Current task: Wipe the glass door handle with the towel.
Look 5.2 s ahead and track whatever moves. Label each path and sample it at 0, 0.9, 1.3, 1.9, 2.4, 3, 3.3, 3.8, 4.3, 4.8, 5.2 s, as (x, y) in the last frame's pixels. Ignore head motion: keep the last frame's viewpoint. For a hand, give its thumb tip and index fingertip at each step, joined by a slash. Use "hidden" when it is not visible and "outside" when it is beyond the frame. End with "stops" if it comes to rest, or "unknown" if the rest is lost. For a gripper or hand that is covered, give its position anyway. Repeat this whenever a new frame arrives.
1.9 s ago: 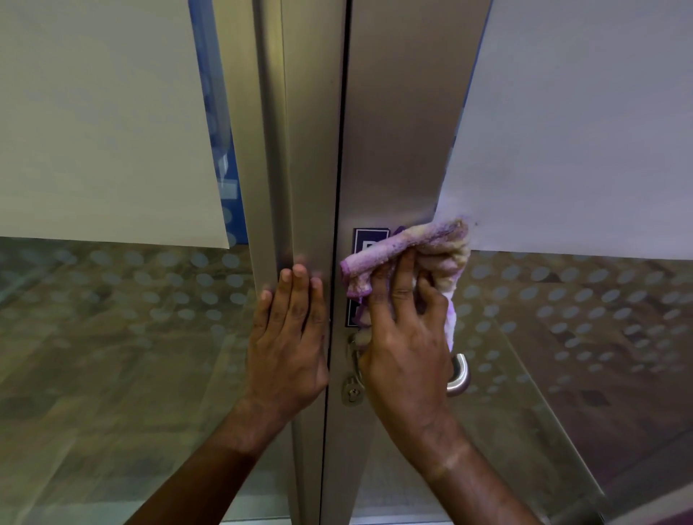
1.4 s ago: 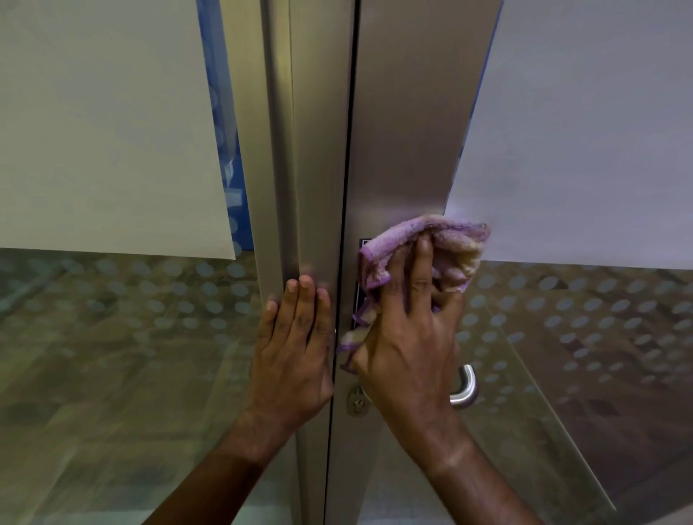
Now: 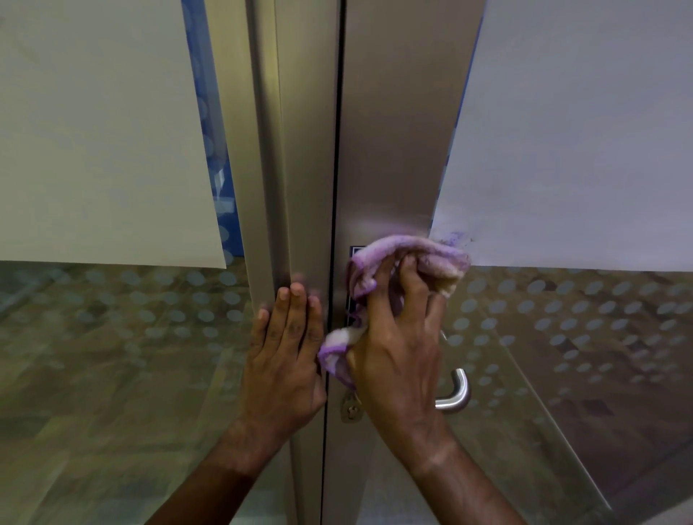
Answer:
purple patterned towel: (401, 271) (397, 278) (457, 354) (519, 376) (390, 338) (392, 304) (395, 331) (391, 311) (395, 280) (392, 262) (388, 248)
left hand: (327, 344)/(313, 287) (325, 343)/(311, 290) (313, 341)/(311, 288) (310, 341)/(306, 290) (323, 343)/(309, 290) (314, 340)/(310, 289) (337, 349)/(310, 290) (334, 352)/(313, 289) (317, 340)/(317, 291) (316, 341)/(314, 285) (321, 336)/(314, 284)
right hand: (371, 311)/(383, 265) (368, 301)/(374, 270) (446, 373)/(452, 349) (511, 386)/(549, 385) (383, 405)/(385, 338) (371, 349)/(371, 301) (366, 401)/(368, 337) (361, 380)/(365, 316) (369, 353)/(372, 282) (369, 341)/(377, 274) (370, 335)/(380, 260)

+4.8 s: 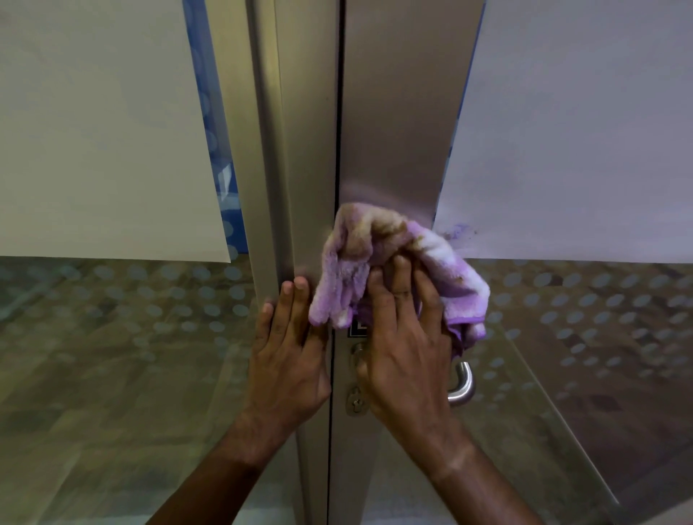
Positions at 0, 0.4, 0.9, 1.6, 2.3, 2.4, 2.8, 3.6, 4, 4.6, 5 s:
purple patterned towel: (395, 254) (391, 241) (393, 276) (392, 278) (389, 309) (389, 311) (390, 320) (392, 336) (393, 322) (385, 297) (386, 324)
right hand: (373, 333)/(381, 266) (374, 328)/(384, 252) (366, 353)/(370, 282) (368, 356)/(372, 293) (378, 374)/(377, 306) unknown

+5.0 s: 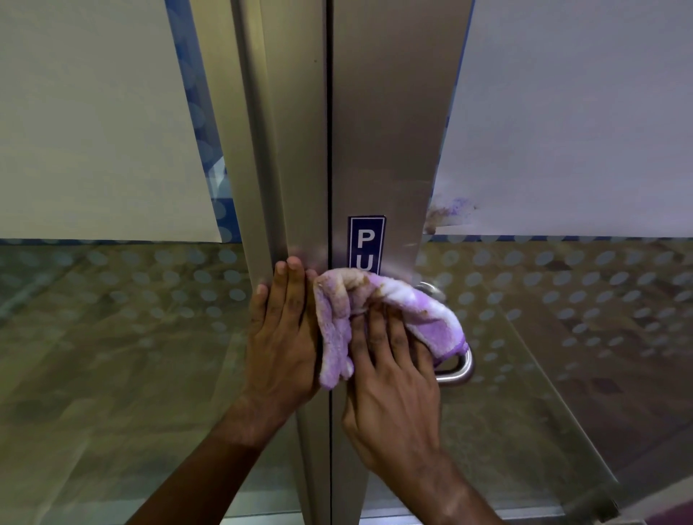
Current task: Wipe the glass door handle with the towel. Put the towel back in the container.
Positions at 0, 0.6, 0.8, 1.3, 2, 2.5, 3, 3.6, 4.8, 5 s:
purple patterned towel: (384, 305) (384, 286) (389, 240) (388, 241) (397, 251) (478, 305) (455, 353) (353, 524) hidden hidden
left hand: (346, 328)/(304, 259) (348, 330)/(309, 263) (318, 319)/(307, 260) (318, 322)/(310, 263) (299, 340)/(307, 266) (318, 322)/(304, 261) (306, 344)/(305, 272) (237, 447)/(283, 420) unknown
right hand: (355, 373)/(361, 322) (351, 353)/(359, 303) (347, 304)/(364, 249) (352, 308)/(367, 256) (385, 323)/(382, 257) (511, 323)/(494, 297) (503, 352)/(465, 344) (353, 405)/(326, 426) outside unknown

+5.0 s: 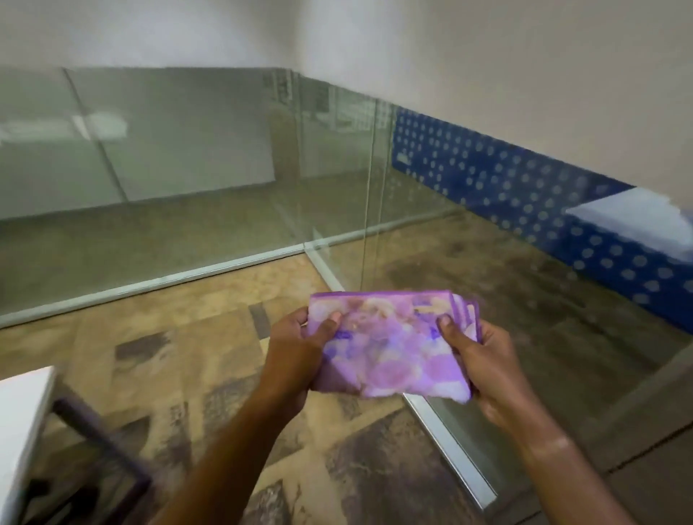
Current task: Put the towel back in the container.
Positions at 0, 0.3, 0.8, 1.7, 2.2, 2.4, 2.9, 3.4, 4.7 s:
purple patterned towel: (390, 344) (265, 414) outside hidden hidden hidden hidden hidden outside
left hand: (335, 317)/(342, 314) (187, 403)/(197, 404) outside unknown
right hand: (438, 321)/(432, 329) (311, 371)/(302, 376) outside unknown

